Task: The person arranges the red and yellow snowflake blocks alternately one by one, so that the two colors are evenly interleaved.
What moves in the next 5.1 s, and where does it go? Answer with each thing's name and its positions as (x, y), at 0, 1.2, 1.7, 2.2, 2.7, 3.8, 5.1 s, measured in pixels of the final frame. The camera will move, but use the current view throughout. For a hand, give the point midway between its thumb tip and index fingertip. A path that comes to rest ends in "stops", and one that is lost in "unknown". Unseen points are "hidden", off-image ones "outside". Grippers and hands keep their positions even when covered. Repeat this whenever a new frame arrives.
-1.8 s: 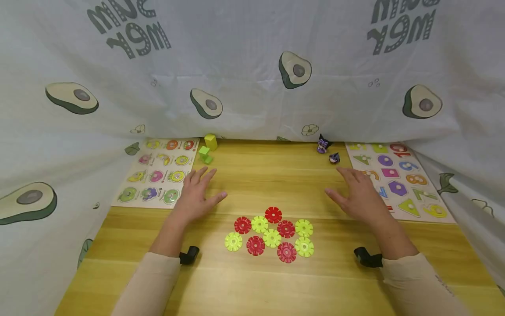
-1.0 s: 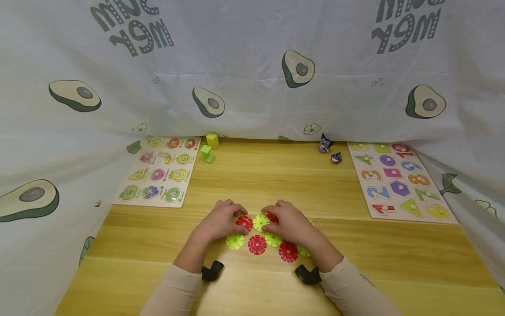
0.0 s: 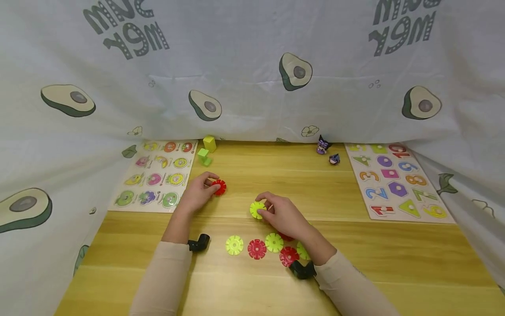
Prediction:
red snowflake block: (219, 187) (200, 180) (200, 178) (199, 177) hidden (199, 178) (199, 178)
yellow snowflake block: (258, 210) (217, 180) stops
red snowflake block: (256, 249) (256, 249) (256, 249) (256, 249) (256, 249) (257, 249) (237, 195)
left hand: (228, 183) (207, 178) (208, 178) (207, 177) (224, 177) stops
right hand: (264, 208) (225, 178) (223, 176) (223, 176) (233, 191) (265, 251) (246, 194)

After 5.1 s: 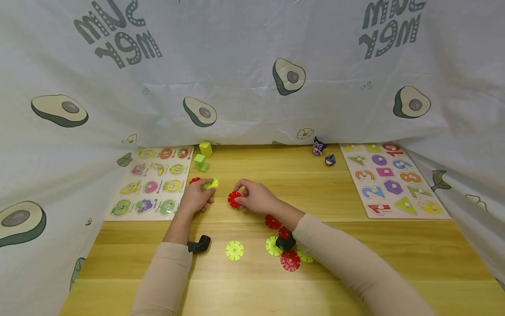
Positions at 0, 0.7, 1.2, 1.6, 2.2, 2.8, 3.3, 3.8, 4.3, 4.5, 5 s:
red snowflake block: (235, 199) (226, 184) stops
yellow snowflake block: (234, 250) (234, 250) (234, 250) (234, 250) (234, 250) (238, 252) (239, 212) (241, 186) stops
left hand: (223, 184) (223, 185) (224, 184) (233, 186) (238, 184) stops
right hand: (244, 198) (237, 182) (238, 184) (245, 214) (244, 253) (246, 255) (249, 211) (251, 184) stops

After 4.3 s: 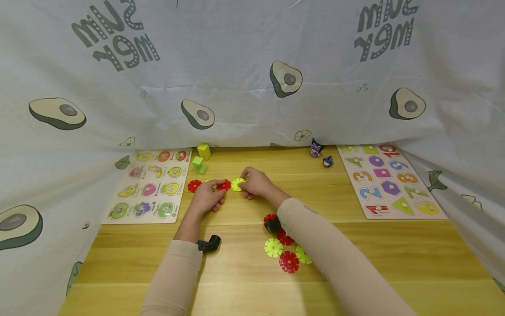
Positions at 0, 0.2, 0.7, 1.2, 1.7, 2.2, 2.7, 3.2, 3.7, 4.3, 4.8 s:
red snowflake block: (271, 221) (271, 221) (271, 221) (271, 221) (273, 222) (274, 223) (265, 206) (255, 184) stops
left hand: (235, 187) (235, 187) (237, 187) (250, 184) (249, 184) (250, 185) (250, 185) (250, 185) (250, 185) (263, 189) (265, 186)
right hand: (248, 183) (249, 184) (252, 184) (277, 207) (279, 224) (282, 224) (273, 203) (264, 183) (262, 182) (274, 208) (278, 240)

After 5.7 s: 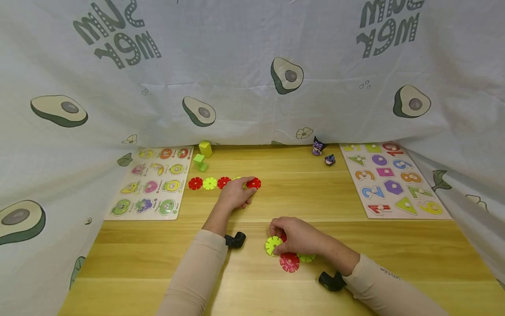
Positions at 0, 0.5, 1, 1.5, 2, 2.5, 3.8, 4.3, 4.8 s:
yellow snowflake block: (275, 246) (274, 208) (271, 185) stops
red snowflake block: (286, 235) (286, 235) (286, 235) (286, 235) (286, 235) (287, 235) (288, 194) (283, 185) (284, 186)
left hand: (265, 184) (265, 184) (264, 185) (265, 184) (266, 185) (282, 184) stops
right hand: (282, 248) (284, 207) (281, 184) (280, 182) (288, 210) (297, 230) (301, 190) (297, 181) (304, 193)

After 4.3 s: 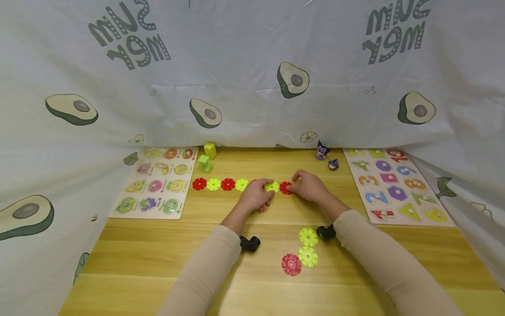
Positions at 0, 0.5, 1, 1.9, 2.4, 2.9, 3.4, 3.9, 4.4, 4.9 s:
yellow snowflake block: (309, 237) (309, 237) (309, 236) (310, 234) (306, 195) (302, 188) stops
left hand: (284, 187) (286, 187) (296, 190) (300, 190) (299, 190) (300, 190) (300, 190) (317, 193) stops
right hand: (300, 185) (307, 196) (320, 230) (321, 231) (319, 193) (316, 187) (314, 197) (308, 239) (299, 264) (303, 267)

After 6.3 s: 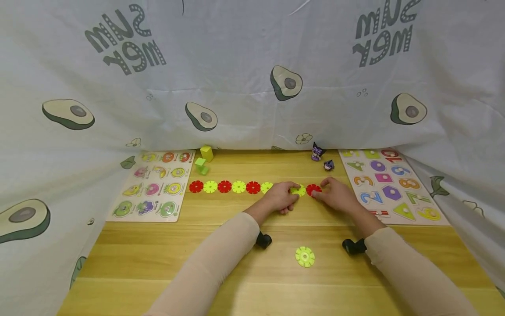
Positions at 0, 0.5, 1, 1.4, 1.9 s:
yellow snowflake block: (305, 256) (305, 256) (306, 256) (308, 257) (319, 228)
left hand: (310, 193) (319, 194) (326, 192) stops
right hand: (328, 192) (318, 238) (314, 257) (315, 259) (329, 225)

